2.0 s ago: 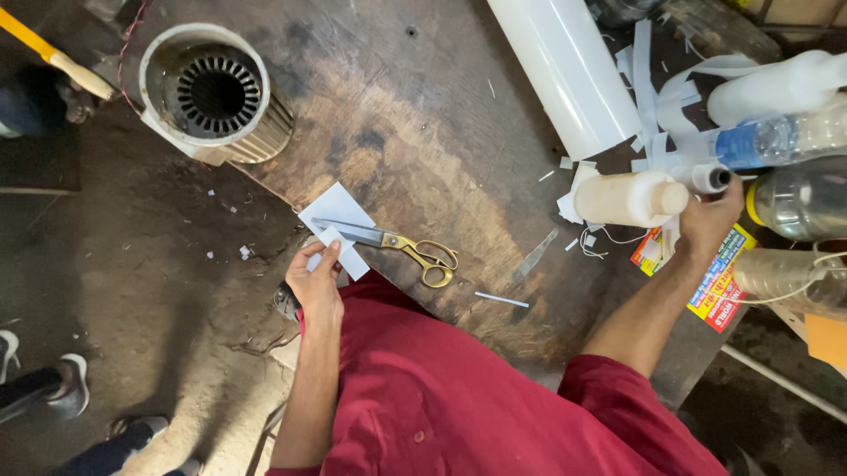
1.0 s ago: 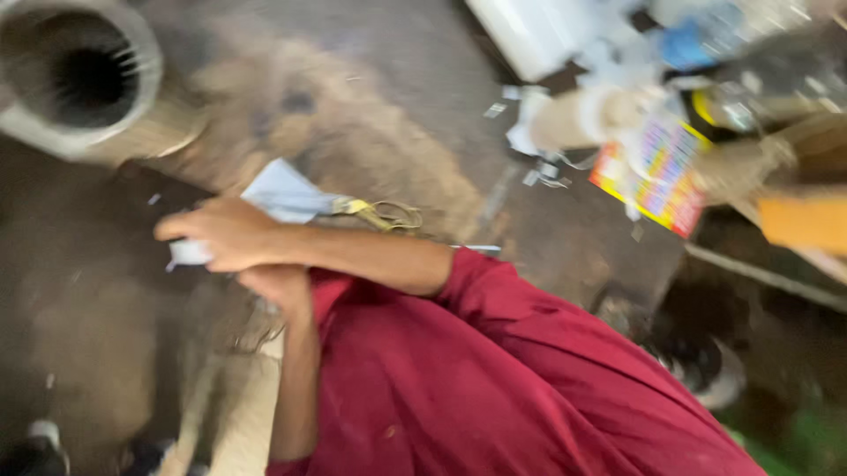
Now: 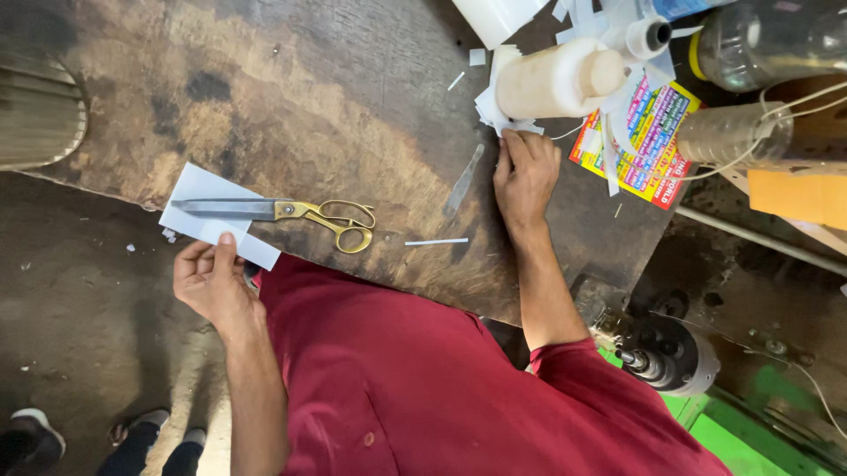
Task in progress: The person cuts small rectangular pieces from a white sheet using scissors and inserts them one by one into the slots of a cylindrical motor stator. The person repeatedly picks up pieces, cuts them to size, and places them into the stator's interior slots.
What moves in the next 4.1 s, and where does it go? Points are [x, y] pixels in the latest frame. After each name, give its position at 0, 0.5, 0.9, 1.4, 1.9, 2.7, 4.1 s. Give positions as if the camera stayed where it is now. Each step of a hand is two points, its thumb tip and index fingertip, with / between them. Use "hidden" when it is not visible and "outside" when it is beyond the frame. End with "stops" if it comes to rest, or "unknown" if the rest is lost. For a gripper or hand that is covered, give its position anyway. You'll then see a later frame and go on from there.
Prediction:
brass-handled scissors: [286, 210] [286, 210] [266, 210] [307, 195] [365, 244] [370, 241] [355, 241]
white rectangular sheet: [209, 204] [209, 204] [184, 208] [186, 207] [240, 176] [284, 171] [297, 175]
narrow white strip: [247, 247] [244, 252] [223, 247] [220, 246] [258, 238] [284, 241] [260, 233]
left hand: [226, 236]/[212, 241] [220, 242]/[206, 247] [201, 246]/[191, 246] [196, 241]/[191, 243] [229, 222]/[218, 217] [269, 229]/[255, 223] [243, 218]/[216, 204]
right hand: [504, 141]/[505, 131] [495, 140]/[510, 131] [344, 256]/[325, 235] [339, 235]/[344, 218] [389, 294]/[384, 288] [371, 303]/[378, 288] [362, 308]/[372, 285]

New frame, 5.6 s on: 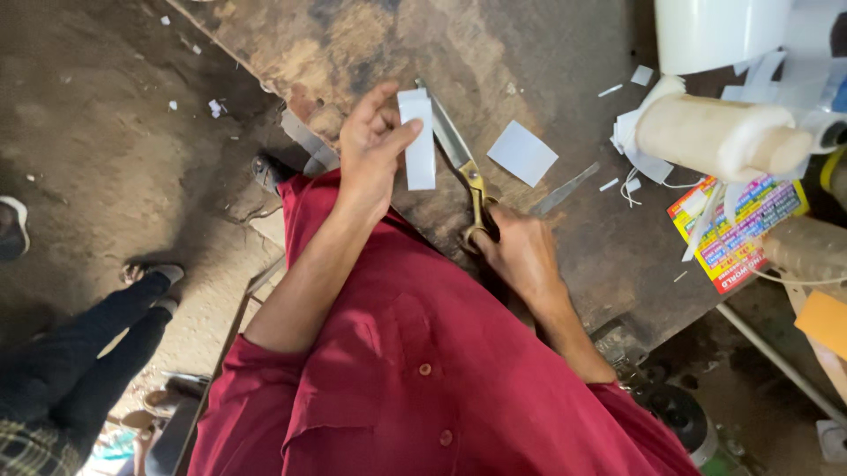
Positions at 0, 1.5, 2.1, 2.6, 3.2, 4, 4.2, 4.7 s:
white rectangular sheet: [523, 153] [509, 114] [497, 106] [487, 106] [464, 61] [469, 52] [474, 54] [463, 58]
narrow white strip: [420, 145] [484, 176] [474, 171] [473, 166] [457, 129] [461, 125] [465, 127] [454, 114]
narrow white strip: [414, 106] [424, 165] [420, 155] [420, 149] [399, 121] [405, 129] [409, 133] [391, 111]
left hand: [418, 124]/[407, 93] [457, 157]/[455, 134] [468, 154]/[464, 137] [466, 145]/[461, 122] [446, 104]/[439, 79] [450, 107]/[441, 82] [455, 111]/[445, 84] [441, 93]/[430, 56]
right hand: [469, 230]/[489, 216] [493, 143]/[509, 118] [488, 140]/[490, 122] [504, 145]/[515, 116] [484, 221]/[491, 199] [489, 233]/[468, 211] [471, 228]/[471, 215] [456, 226]/[468, 223]

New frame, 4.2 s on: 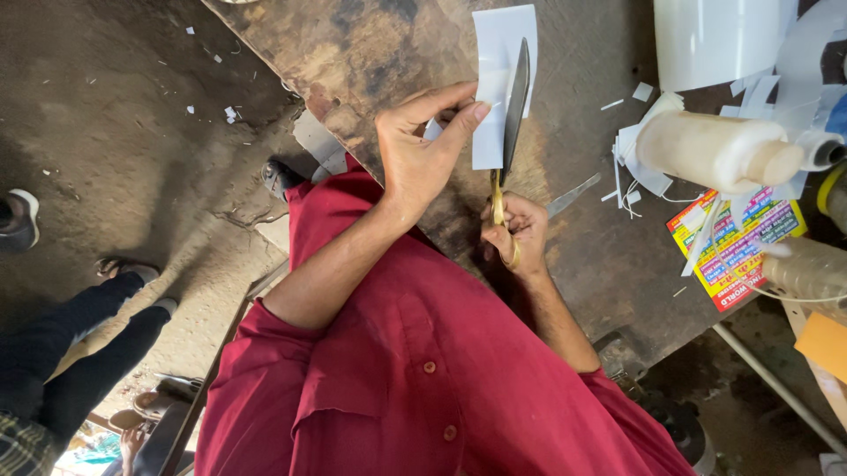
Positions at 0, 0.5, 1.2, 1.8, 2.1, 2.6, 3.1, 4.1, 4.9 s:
brass-handled scissors: [502, 167] [494, 166] [493, 165] [499, 162] [506, 159] [486, 189] [564, 143] stops
white rectangular sheet: [504, 56] [493, 59] [495, 59] [501, 68] [493, 90] [473, 103] [473, 143] [490, 137] [501, 122]
narrow white strip: [490, 127] [479, 114] [475, 98] [482, 113] [483, 128] [473, 136] [462, 173] [476, 158] [485, 145]
narrow white strip: [433, 130] [417, 106] [414, 112] [424, 126] [428, 141] [424, 144] [427, 154] [452, 135] [461, 121]
thin white offcut: hidden hidden hidden hidden [523, 86] [512, 69] [736, 112] [669, 119] hidden
left hand: [481, 110]/[473, 84] [468, 93]/[461, 54] [465, 82]/[454, 45] [473, 99]/[463, 63] [472, 114]/[465, 81] [463, 121]/[456, 91] [458, 156]/[458, 126] [480, 143]/[487, 115] [491, 129]/[501, 99]
right hand: [486, 230]/[485, 217] [470, 227]/[481, 225] [471, 231]/[481, 220] [468, 216]/[485, 221] [474, 217]/[483, 213] [471, 208]/[485, 225] [625, 135]/[653, 111] [641, 149]/[656, 134] [785, 89]/[823, 78]

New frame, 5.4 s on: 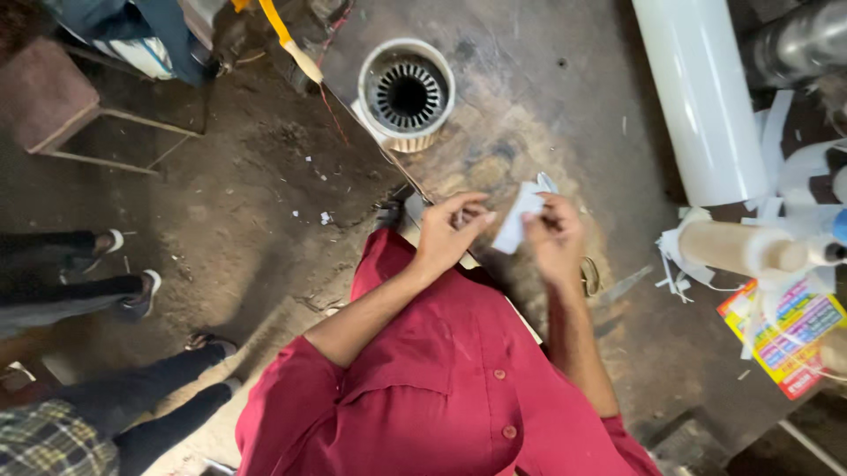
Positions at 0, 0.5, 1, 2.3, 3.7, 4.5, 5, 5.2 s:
ribbed cylindrical motor stator: [405, 95] [444, 150] [502, 170] [519, 190] [518, 203] [518, 203] [518, 203] [520, 215]
white rectangular sheet: [523, 209] [659, 250] [657, 276] hidden [596, 258] [587, 253] [612, 263] [583, 260]
narrow white strip: [512, 230] [640, 259] [634, 292] hidden hidden hidden hidden hidden
left hand: [486, 215]/[479, 192] [447, 197]/[422, 117] [526, 224]/[557, 157] [551, 252]/[613, 202] [575, 237]/[578, 228] [568, 239]/[569, 233] [537, 217]/[520, 168] [512, 209]/[507, 186]
right hand: [530, 214]/[537, 195] [658, 258]/[669, 248] [651, 294]/[684, 285] unknown

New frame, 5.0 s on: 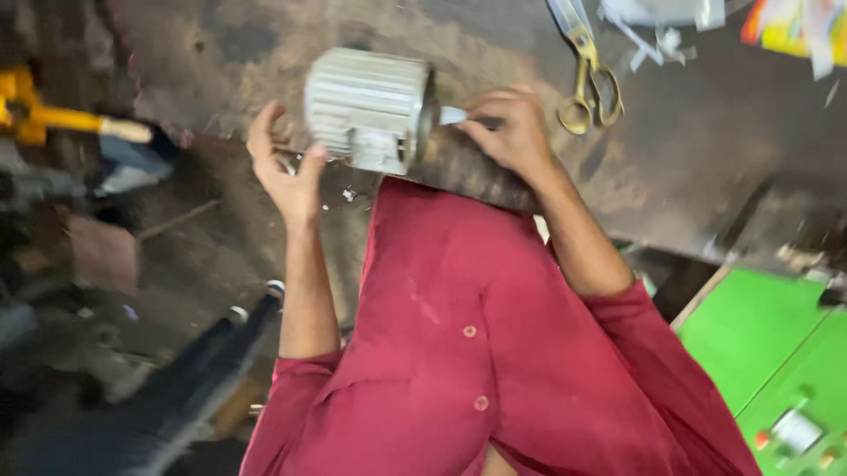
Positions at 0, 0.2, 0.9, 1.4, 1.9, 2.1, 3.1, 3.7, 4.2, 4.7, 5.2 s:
ribbed cylindrical motor stator: [371, 110] [367, 118] [373, 127] [375, 123] [375, 126] [374, 125] [381, 105] [381, 105] [381, 105] [381, 105] [419, 118]
white rectangular sheet: [458, 116] [438, 129] [440, 139] [435, 131] [433, 135] [426, 133] hidden hidden hidden hidden hidden
narrow white strip: hidden hidden hidden hidden hidden hidden [315, 165] [446, 181] [440, 191] [454, 181] [471, 147]
left hand: [332, 145]/[281, 104] [322, 142]/[318, 110] [323, 146]/[331, 124] [323, 148]/[331, 123] [323, 148]/[330, 126] [323, 149]/[331, 127] [298, 178]/[292, 106] [415, 194]/[411, 164] [427, 193]/[427, 178] [429, 189]/[421, 177] [347, 142]/[349, 118]
right hand: [459, 127]/[465, 117] [448, 138]/[453, 130] [431, 138]/[440, 135] [444, 141]/[447, 136] [436, 143]/[439, 137] [439, 143]/[443, 142] [469, 147]/[476, 122] [442, 187]/[450, 164] [439, 216]/[439, 200] [445, 195]/[450, 185] [466, 149]/[469, 145]

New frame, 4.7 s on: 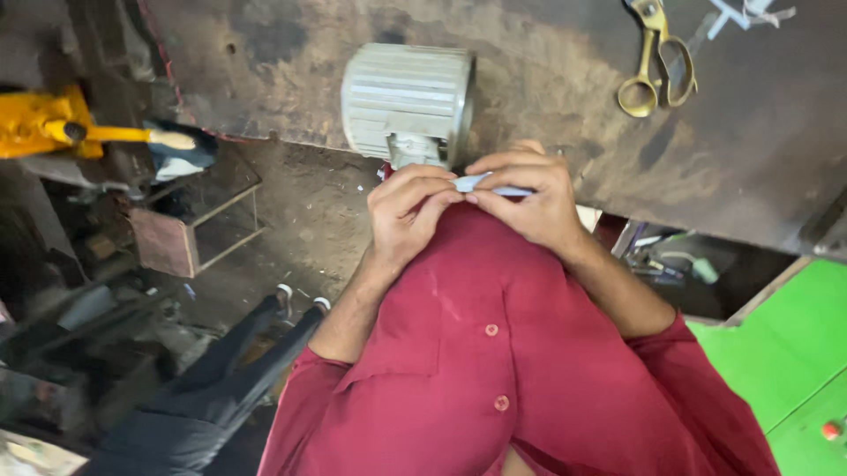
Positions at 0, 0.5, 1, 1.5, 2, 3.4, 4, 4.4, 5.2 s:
ribbed cylindrical motor stator: [408, 106] [458, 112] [450, 111] [448, 115] [447, 110] [467, 101] [467, 101] [467, 101] [446, 125]
narrow white strip: hidden hidden hidden hidden hidden [797, 84] [520, 213] [523, 218] [516, 153]
narrow white strip: [487, 185] [511, 144] [507, 140] [502, 142] [496, 137] hidden hidden hidden hidden
left hand: [460, 191]/[454, 180] [383, 131]/[388, 105] [379, 134]/[390, 114] [378, 136]/[388, 116] [378, 136]/[390, 116] [372, 136]/[349, 111] [493, 214]/[503, 206] [490, 217]/[490, 211] [390, 157]/[389, 141]
right hand: [476, 198]/[482, 189] [505, 146]/[509, 141] [498, 148]/[505, 140] [506, 150]/[507, 142] [503, 146]/[504, 142] outside [522, 233]/[520, 212] [511, 229]/[523, 219] [507, 151]/[505, 151]

